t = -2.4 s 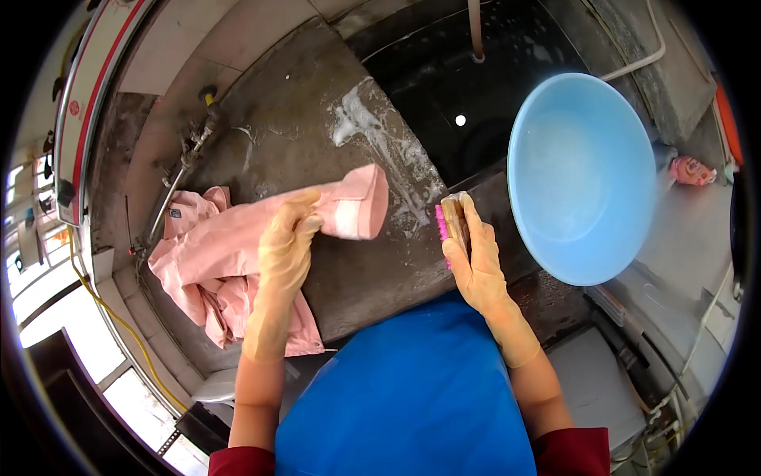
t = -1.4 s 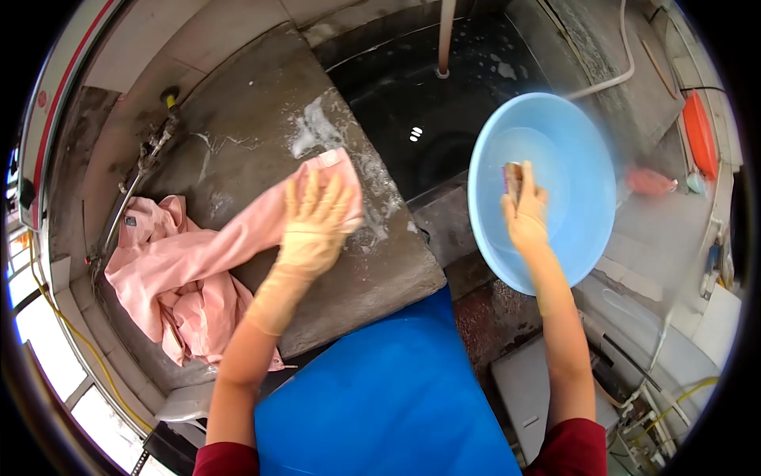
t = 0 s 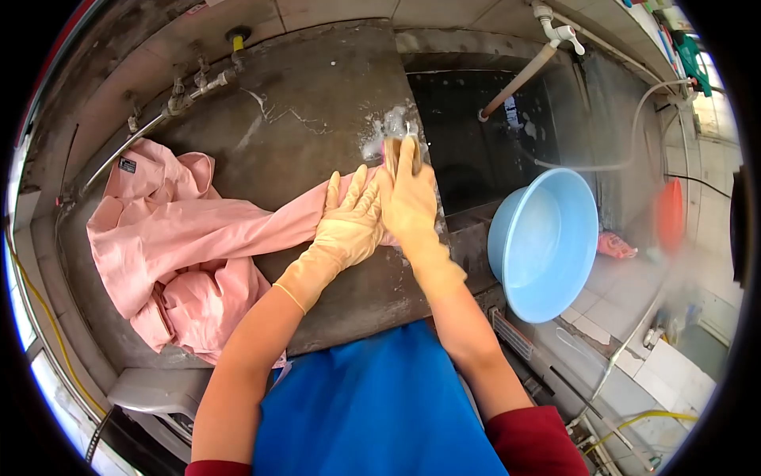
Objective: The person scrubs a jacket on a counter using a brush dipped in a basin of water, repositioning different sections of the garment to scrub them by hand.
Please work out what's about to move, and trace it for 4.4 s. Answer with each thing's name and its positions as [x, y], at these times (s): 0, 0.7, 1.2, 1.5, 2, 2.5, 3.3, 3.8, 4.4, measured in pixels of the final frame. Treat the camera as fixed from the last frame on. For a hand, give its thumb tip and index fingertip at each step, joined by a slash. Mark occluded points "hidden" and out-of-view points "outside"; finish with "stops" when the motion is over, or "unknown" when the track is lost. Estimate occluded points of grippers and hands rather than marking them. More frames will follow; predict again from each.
pink jacket: [190, 238] [192, 236] [192, 236] [193, 234] [192, 234] [192, 235] [209, 241] [198, 239] [185, 238]
wooden scrub brush with pink bristles: [397, 159] [402, 220] [406, 153] [408, 153] [404, 240] [405, 173] [515, 249] [388, 190] [393, 230]
left hand: [376, 224]/[381, 184] [379, 226]/[385, 187] [383, 224]/[386, 185] [382, 222]/[385, 182] [379, 223]/[384, 187] [380, 224]/[382, 185] [402, 246]/[410, 216] [368, 227]/[368, 180] [366, 231]/[374, 183]
right hand: [384, 186]/[410, 149] [389, 230]/[411, 196] [385, 185]/[406, 149] [391, 190]/[415, 156] [391, 229]/[419, 196] [390, 188]/[415, 155] [508, 260]/[525, 236] [376, 204]/[400, 168] [382, 240]/[397, 202]

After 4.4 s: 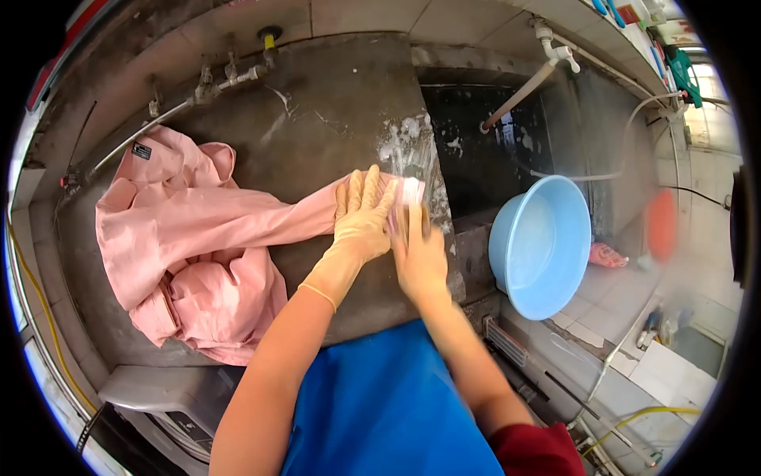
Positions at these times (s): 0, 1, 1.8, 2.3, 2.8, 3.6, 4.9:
pink jacket: [200, 227] [206, 226] [210, 228] [215, 228] [238, 227] [214, 225] [206, 222]
wooden scrub brush with pink bristles: [408, 226] [411, 211] [417, 193] [436, 258] [473, 239] [403, 184] [403, 163]
left hand: [380, 229]/[389, 184] [390, 234]/[390, 183] [387, 233]/[391, 183] [374, 230]/[386, 200] [390, 182]/[384, 156] [378, 217]/[380, 180] [381, 221]/[378, 189]
right hand: [397, 236]/[412, 200] [398, 240]/[409, 207] [402, 214]/[420, 181] [429, 275]/[444, 241] [463, 249]/[484, 218] [389, 202]/[422, 168] [395, 192]/[415, 155]

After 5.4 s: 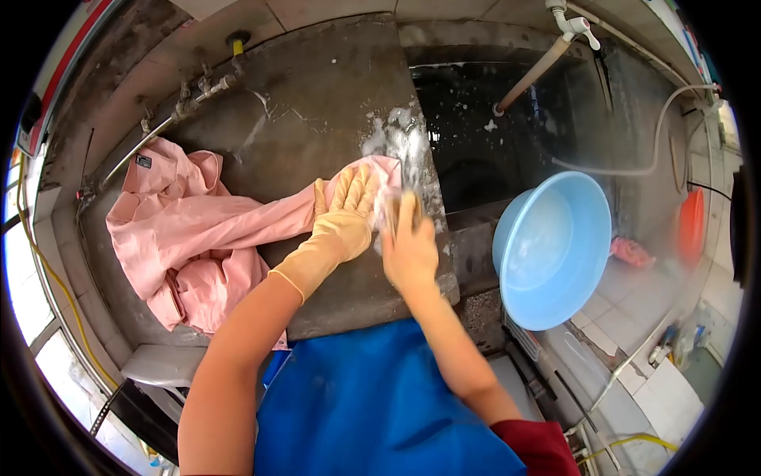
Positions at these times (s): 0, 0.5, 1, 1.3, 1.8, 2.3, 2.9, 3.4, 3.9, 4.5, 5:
pink jacket: [197, 230] [197, 229] [197, 230] [197, 231] [214, 245] [245, 259] [235, 248] [271, 254] [229, 233] [207, 226] [219, 228]
wooden scrub brush with pink bristles: [398, 213] [391, 178] [396, 198] [400, 223] [437, 276] [541, 255] [519, 240] [526, 259] [403, 206] [423, 210] [452, 221]
left hand: [365, 217]/[370, 182] [366, 217]/[367, 181] [369, 216]/[367, 184] [369, 217]/[368, 183] [364, 208]/[379, 182] [364, 246]/[377, 234] [366, 194]/[360, 181] [422, 190]/[409, 173] [372, 180]/[384, 166] [376, 157]/[380, 151] [404, 163]/[412, 155]
right hand: [384, 232]/[411, 195] [379, 200]/[402, 160] [380, 220]/[408, 181] [384, 246]/[410, 204] [427, 293]/[456, 249] [534, 266]/[561, 234] [516, 254]/[532, 220] [516, 275]/[554, 240] [388, 224]/[428, 182] [407, 228]/[449, 189] [439, 231]/[475, 207]

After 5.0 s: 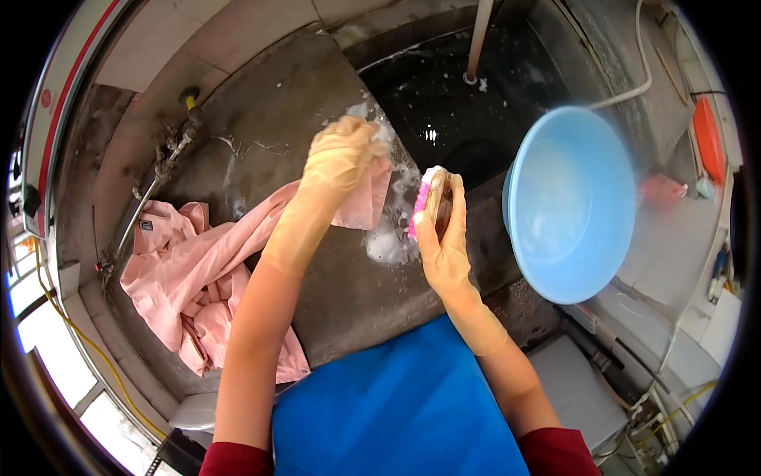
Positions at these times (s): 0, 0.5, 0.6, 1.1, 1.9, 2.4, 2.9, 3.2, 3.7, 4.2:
pink jacket: [204, 267] [209, 260] [207, 261] [196, 262] [193, 264] [197, 266] [197, 263] [197, 263] [200, 265] [237, 293]
wooden scrub brush with pink bristles: [433, 202] [406, 201] [380, 190] [349, 140] [373, 199] [361, 146] [372, 175] [374, 201] [371, 169] [430, 257]
left hand: [369, 158]/[376, 148] [340, 193]/[341, 160] [346, 191]/[347, 156] [358, 194]/[345, 156] [358, 190]/[349, 155] [354, 193]/[349, 158] [353, 192]/[350, 159] [351, 193]/[348, 161] [350, 188]/[349, 155] [348, 164]/[352, 156]
right hand: [419, 217]/[456, 180] [388, 221]/[430, 175] [369, 210]/[403, 159] [347, 166]/[360, 119] [362, 219]/[377, 171] [348, 162]/[373, 119] [363, 192]/[376, 147] [365, 224]/[375, 177] [355, 193]/[381, 145] [419, 273]/[444, 230]

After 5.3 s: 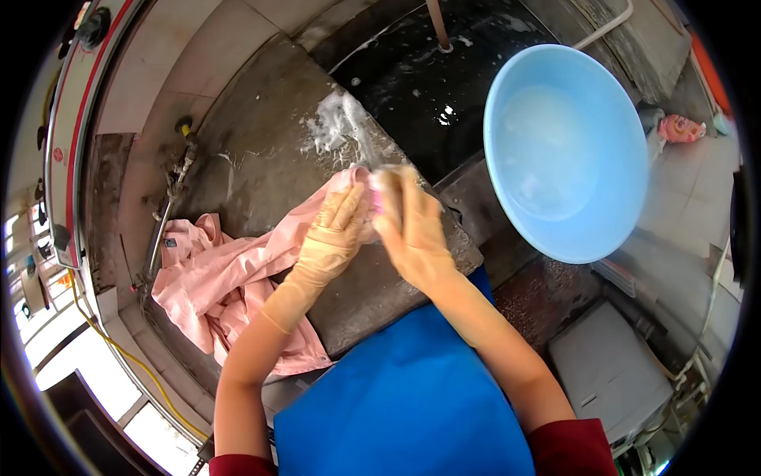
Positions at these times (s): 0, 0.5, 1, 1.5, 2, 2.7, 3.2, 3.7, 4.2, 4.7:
pink jacket: [234, 271] [222, 273] [222, 276] [222, 278] [221, 278] [220, 279] [220, 278] [219, 280] [220, 279] [225, 272]
wooden scrub brush with pink bristles: [389, 200] [357, 177] [390, 213] [360, 170] [358, 166] [342, 141] [391, 223] [347, 151] [377, 195] [422, 239]
left hand: [357, 227]/[366, 203] [364, 228]/[360, 199] [367, 226]/[361, 201] [370, 228]/[363, 204] [369, 229]/[362, 203] [366, 225]/[360, 202] [366, 223]/[358, 199] [363, 223]/[356, 197] [358, 223]/[356, 204] [367, 254]/[367, 248]
right hand: [378, 219]/[396, 168] [354, 204]/[362, 156] [378, 236]/[385, 187] [348, 192]/[355, 146] [348, 190]/[357, 146] [340, 180]/[338, 138] [377, 241]/[382, 194] [333, 175]/[343, 131] [372, 224]/[369, 178] [412, 259]/[427, 213]

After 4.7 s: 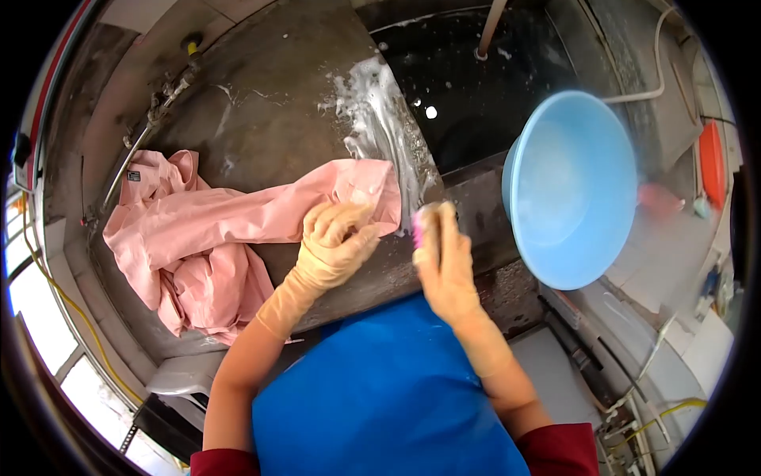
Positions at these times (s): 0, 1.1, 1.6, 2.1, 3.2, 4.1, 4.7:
pink jacket: [202, 226] [224, 235] [212, 246] [205, 249] [238, 248] [199, 246] [197, 249]
wooden scrub brush with pink bristles: [429, 234] [360, 189] [345, 185] [345, 185] [345, 185] [312, 176] [316, 157]
left hand: [366, 236]/[375, 232] [350, 211]/[345, 205] [323, 238]/[324, 236] [289, 243]/[313, 257] [368, 324]/[364, 331] [360, 269]/[367, 243] [374, 247]/[371, 240]
right hand: [420, 253]/[443, 210] [392, 222]/[409, 176] [382, 266]/[394, 208] [380, 283]/[392, 223] [418, 246]/[451, 198] [330, 200]/[313, 167] [322, 176]/[319, 139]

